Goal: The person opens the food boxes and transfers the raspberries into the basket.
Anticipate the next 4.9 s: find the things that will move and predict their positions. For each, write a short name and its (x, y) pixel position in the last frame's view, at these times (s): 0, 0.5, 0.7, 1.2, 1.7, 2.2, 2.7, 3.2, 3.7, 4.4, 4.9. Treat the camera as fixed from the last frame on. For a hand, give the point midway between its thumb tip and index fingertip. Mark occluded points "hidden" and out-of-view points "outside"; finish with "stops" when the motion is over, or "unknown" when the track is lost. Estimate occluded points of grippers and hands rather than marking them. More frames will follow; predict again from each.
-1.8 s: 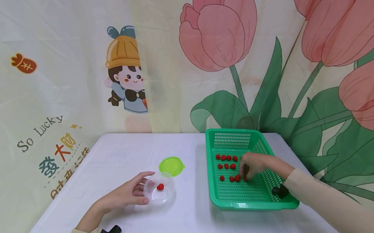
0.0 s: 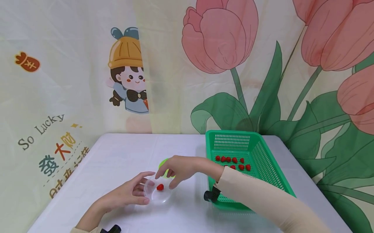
red raspberry: (160, 187) (160, 187) (160, 187) (160, 187) (160, 187) (159, 190) (159, 192) (161, 195) (163, 189) (203, 164) (240, 166)
right hand: (155, 182) (150, 187) (150, 188) (148, 191) (149, 193) (149, 194) (149, 196) (152, 197) (154, 190) (193, 166) (228, 167)

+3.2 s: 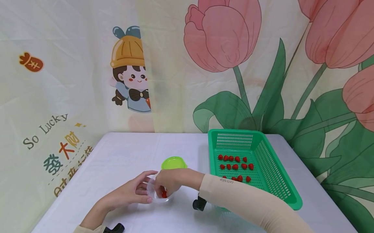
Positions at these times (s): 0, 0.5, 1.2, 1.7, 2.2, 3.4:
red raspberry: (164, 194) (166, 188) (205, 164) (243, 165) (255, 173) hidden
right hand: (155, 196) (157, 189) (195, 165) (231, 166) (242, 172) unknown

